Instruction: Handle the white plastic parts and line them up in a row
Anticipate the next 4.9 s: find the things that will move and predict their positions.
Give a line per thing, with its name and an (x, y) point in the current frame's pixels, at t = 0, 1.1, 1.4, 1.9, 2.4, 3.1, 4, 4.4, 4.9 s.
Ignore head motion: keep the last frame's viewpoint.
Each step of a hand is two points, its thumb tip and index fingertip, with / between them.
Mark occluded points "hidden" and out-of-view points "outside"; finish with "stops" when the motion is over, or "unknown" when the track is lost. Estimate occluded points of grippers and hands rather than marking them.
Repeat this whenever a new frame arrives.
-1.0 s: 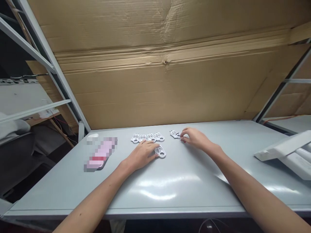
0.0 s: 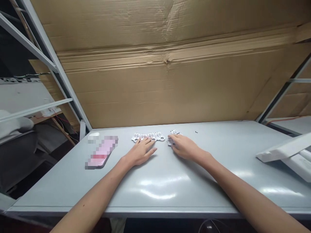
white plastic part with ring hole: (171, 140) (167, 136) stops
white plastic part with ring hole: (174, 133) (174, 133) (174, 133) (174, 133) (174, 133) (175, 134) (171, 128) (157, 150) (158, 150)
left hand: (156, 150)/(156, 142) (154, 146)/(154, 143) (155, 148)/(156, 143) (156, 149)/(156, 144) (154, 145)/(153, 143) (143, 143)/(140, 145) (144, 144)/(141, 143) (156, 149)/(156, 145) (160, 160)/(160, 148)
right hand: (175, 144)/(170, 144) (171, 144)/(163, 138) (169, 145)/(163, 136) (164, 146)/(161, 142) (165, 145)/(161, 141) (175, 137)/(173, 133) (177, 130)/(175, 135) (161, 152)/(161, 157) unknown

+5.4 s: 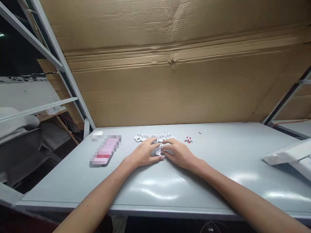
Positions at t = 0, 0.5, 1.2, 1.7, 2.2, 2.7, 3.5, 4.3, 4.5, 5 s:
right hand: (164, 151)/(160, 151) (168, 144)/(164, 146) (169, 135)/(168, 136) (170, 133)/(170, 139) (172, 134)/(171, 138) (168, 135)/(168, 140) (171, 133)/(170, 133) (172, 134)/(170, 133) (180, 131)/(179, 132) (188, 137)/(187, 141)

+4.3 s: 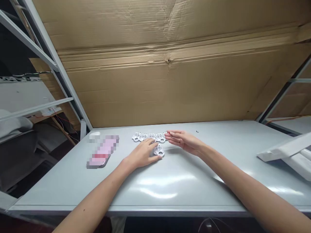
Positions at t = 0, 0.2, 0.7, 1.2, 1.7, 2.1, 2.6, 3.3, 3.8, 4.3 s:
white plastic part with ring hole: (159, 151) (159, 151) (159, 151) (159, 151) (180, 131) (176, 134) stops
left hand: (162, 157)/(160, 149) (161, 157)/(160, 147) (159, 157)/(157, 144) (151, 142)/(149, 140) (153, 145)/(149, 140) (153, 147)/(148, 140) (152, 149)/(146, 141) (156, 151)/(151, 141) (157, 151)/(155, 143) (154, 149)/(148, 139)
right hand: (169, 134)/(167, 132) (177, 130)/(177, 131) (185, 136)/(185, 140) (158, 158)/(155, 152) (179, 133)/(175, 130) (178, 137)/(171, 134) (170, 141)/(166, 136) (162, 149)/(160, 140) stops

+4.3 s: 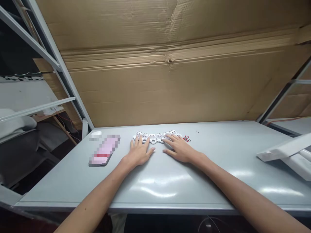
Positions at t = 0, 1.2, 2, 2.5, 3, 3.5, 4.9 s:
white plastic part with ring hole: (137, 136) (137, 136) (137, 136) (137, 136) (137, 136) (138, 133) (143, 135)
left hand: (155, 148)/(149, 138) (159, 152)/(154, 140) (157, 150)/(152, 140) (161, 156)/(160, 149) (161, 157)/(161, 154) (149, 141)/(150, 137) (147, 139)/(142, 125)
right hand: (163, 150)/(161, 141) (162, 157)/(163, 141) (162, 156)/(162, 140) (163, 155)/(162, 145) (163, 157)/(161, 152) (164, 154)/(164, 154) (187, 136)/(184, 137)

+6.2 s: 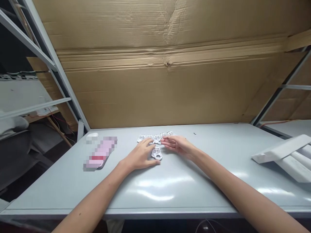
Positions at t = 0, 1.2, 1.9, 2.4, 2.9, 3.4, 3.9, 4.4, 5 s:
white plastic part with ring hole: (157, 153) (157, 153) (156, 152) (135, 141) (134, 139) hidden hidden hidden (132, 140)
white plastic part with ring hole: (141, 138) (141, 138) (141, 138) (141, 138) (141, 138) (142, 139) (142, 139) (143, 138) (157, 152)
left hand: (159, 163)/(157, 151) (159, 159)/(159, 149) (160, 161)/(157, 149) (137, 145)/(134, 138) (136, 144)/(134, 136) (142, 144)/(143, 135) (143, 144)/(144, 136) (144, 143)/(145, 134) (160, 161)/(161, 145)
right hand: (165, 137)/(163, 139) (159, 148)/(156, 150) (160, 146)/(157, 149) (162, 152)/(158, 153) (170, 143)/(168, 145) (184, 141)/(182, 142) (184, 141)/(181, 143) (184, 138)/(181, 142) (180, 139)/(178, 142)

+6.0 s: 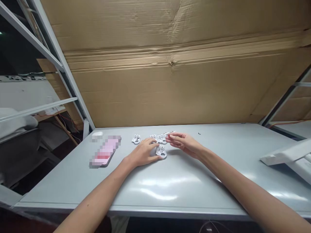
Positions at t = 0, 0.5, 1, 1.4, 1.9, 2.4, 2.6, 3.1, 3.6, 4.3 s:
white plastic part with ring hole: (161, 152) (161, 151) (162, 150) (162, 151) (161, 151) (153, 145) (147, 138) (145, 138) (146, 137) hidden
white plastic part with ring hole: (154, 137) (154, 137) (154, 137) (154, 137) (154, 137) (154, 137) (154, 137) (154, 137) (157, 139) (156, 145)
left hand: (163, 158)/(162, 149) (162, 157)/(160, 147) (161, 155)/(161, 147) (161, 155)/(161, 148) (163, 157)/(162, 149) (157, 153)/(155, 142) (150, 143)/(147, 133) (148, 143)/(146, 134) (158, 151)/(159, 146) (156, 150)/(156, 142)
right hand: (169, 137)/(167, 137) (170, 135)/(169, 138) (166, 145)/(163, 146) (165, 149)/(162, 153) (167, 152)/(163, 155) (165, 149)/(160, 151) (165, 151)/(161, 153) (165, 151)/(162, 153) (189, 136)/(185, 138) (190, 141)/(187, 143)

